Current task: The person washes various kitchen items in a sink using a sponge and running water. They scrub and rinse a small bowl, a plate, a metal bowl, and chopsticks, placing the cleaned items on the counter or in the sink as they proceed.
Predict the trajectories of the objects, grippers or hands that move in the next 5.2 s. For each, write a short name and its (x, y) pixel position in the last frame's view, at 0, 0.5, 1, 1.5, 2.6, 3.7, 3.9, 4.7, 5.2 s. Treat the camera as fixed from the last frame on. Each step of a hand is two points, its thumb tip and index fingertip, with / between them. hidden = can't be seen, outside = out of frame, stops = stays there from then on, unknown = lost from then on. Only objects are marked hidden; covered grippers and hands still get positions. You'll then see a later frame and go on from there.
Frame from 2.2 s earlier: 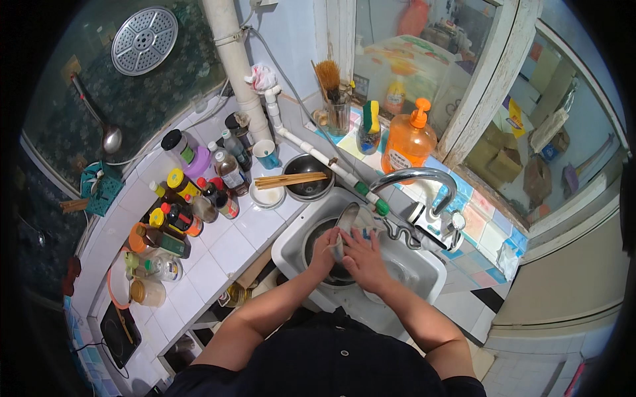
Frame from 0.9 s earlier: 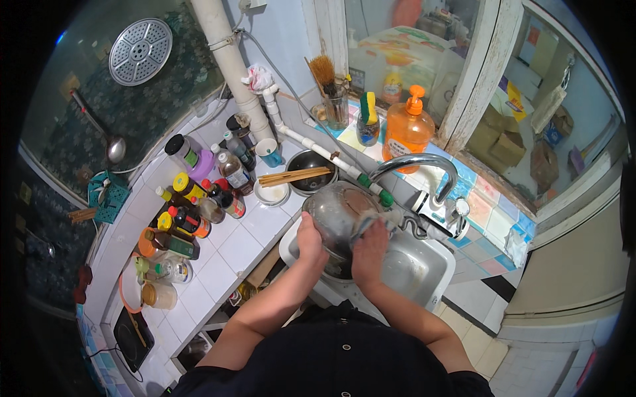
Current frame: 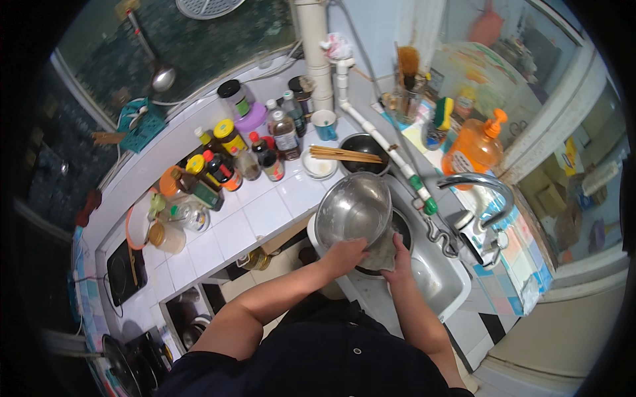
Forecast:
stainless steel bowl: (354, 212) (265, 211) stops
patterned dishcloth: (381, 253) (410, 263) (413, 284) (409, 294) (434, 234) (416, 235) (405, 234) (388, 249) (396, 260)
metal spoon: hidden (376, 252) (376, 252) (377, 252) (413, 257) (414, 251) (405, 249) (385, 232) (266, 206)
left hand: (366, 252)/(360, 246) (280, 239)/(279, 236) (349, 251)/(352, 249) (360, 252)/(359, 254) (403, 272)/(393, 282) (404, 259)/(394, 270) (406, 256)/(398, 263) (379, 220)/(376, 222) (243, 210)/(249, 213)
right hand: (398, 233)/(381, 228) (427, 255)/(415, 249) (431, 280)/(420, 272) (429, 293)/(419, 286) (433, 237)/(441, 228) (433, 235)/(428, 231) (419, 236)/(414, 234) (392, 250)/(395, 254) (403, 254)/(401, 258)

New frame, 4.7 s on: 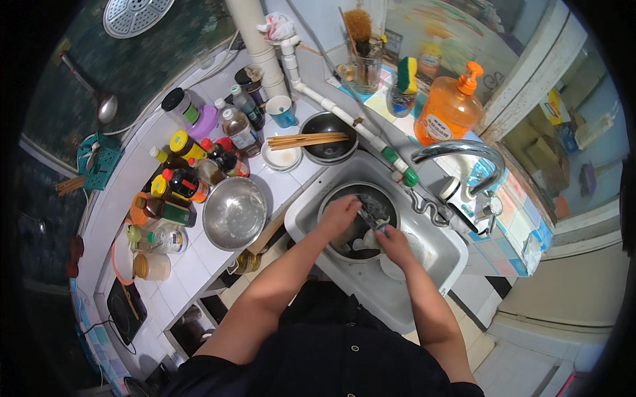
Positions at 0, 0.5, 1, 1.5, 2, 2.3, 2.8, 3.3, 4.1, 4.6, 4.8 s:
patterned dishcloth: (373, 231) (385, 240) (387, 239) (398, 247) (417, 282) (416, 287) (428, 292) (420, 297) (408, 224) (414, 212) (420, 215)
metal spoon: (366, 215) (238, 210) (246, 212) (244, 221) stops
black scouring pad: (366, 228) (366, 228) (366, 228) (366, 228) (368, 219) (361, 233) (395, 285) (386, 288) stops
white plate: (396, 264) (396, 264) (396, 264) (396, 264) (396, 264) (396, 264) (396, 264) (399, 259) (396, 251) (375, 217) (382, 212)
left hand: (358, 203)/(355, 206) (216, 219)/(223, 222) (238, 218)/(247, 219) (307, 192)/(310, 197) (360, 254)/(370, 230) (355, 242)/(357, 228) (388, 288)/(394, 278) (384, 267)/(377, 258) (376, 236)/(376, 231) (349, 217)/(348, 203) (358, 211)/(351, 192)
right hand: (378, 232)/(382, 236) (391, 232)/(389, 236) (399, 230)/(393, 230) (414, 238)/(408, 239) (427, 277)/(423, 276) (429, 281)/(424, 280) (435, 289)/(433, 287) (429, 295)/(426, 293) (392, 246)/(396, 227) (402, 220)/(404, 213) (407, 222)/(407, 213)

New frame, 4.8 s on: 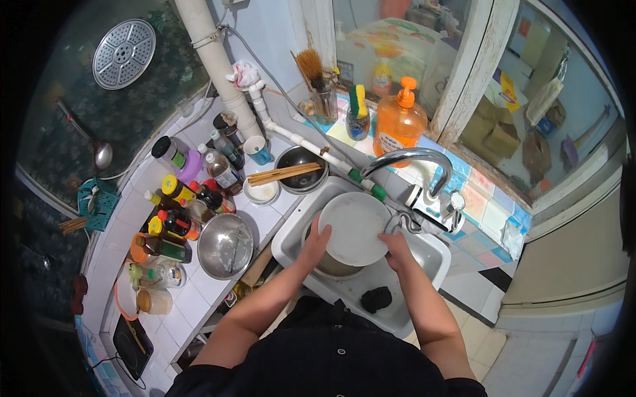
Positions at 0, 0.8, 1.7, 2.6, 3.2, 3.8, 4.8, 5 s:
patterned dishcloth: (392, 225) (365, 206) (389, 216) (389, 220) (383, 227) (325, 227) (365, 254) (367, 251)
white plate: (356, 228) (355, 232) (351, 225) (357, 214) (342, 227) (211, 285) (200, 286) (200, 286)
left hand: (331, 229)/(324, 214) (340, 261)/(340, 252) (342, 224)/(348, 220) (359, 248)/(370, 230) (322, 243)/(321, 233) (211, 310)/(207, 302) (215, 309)/(218, 307) (266, 295)/(265, 289)
right hand: (379, 234)/(380, 226) (388, 204)/(373, 203) (377, 208)/(373, 211) (395, 210)/(373, 202) (374, 222)/(361, 220) (341, 215)/(328, 210) (377, 246)/(371, 244) (364, 247)/(363, 248)

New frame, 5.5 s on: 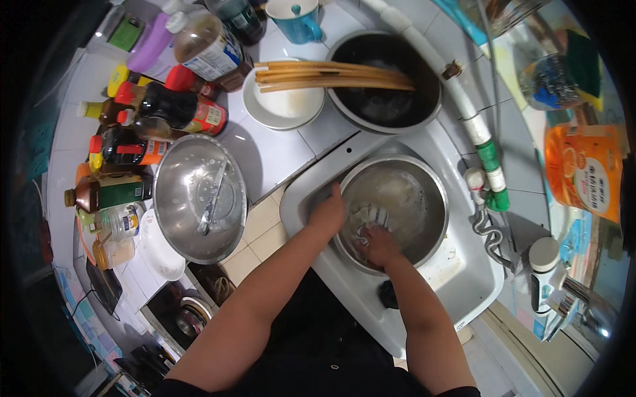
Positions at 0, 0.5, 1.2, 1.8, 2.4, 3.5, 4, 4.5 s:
patterned dishcloth: (369, 222) (387, 214) (390, 235) (396, 224) (391, 230) hidden hidden hidden
left hand: (343, 203)/(334, 186) (343, 202)/(334, 185) (351, 205)/(344, 185) (352, 204)/(345, 184) stops
right hand: (359, 247)/(364, 231) (389, 221)/(394, 213) (400, 233)/(405, 226) (369, 237)/(370, 224) (398, 222)/(412, 206) (381, 240)/(382, 234) (370, 244)/(370, 237) (370, 250)/(367, 243)

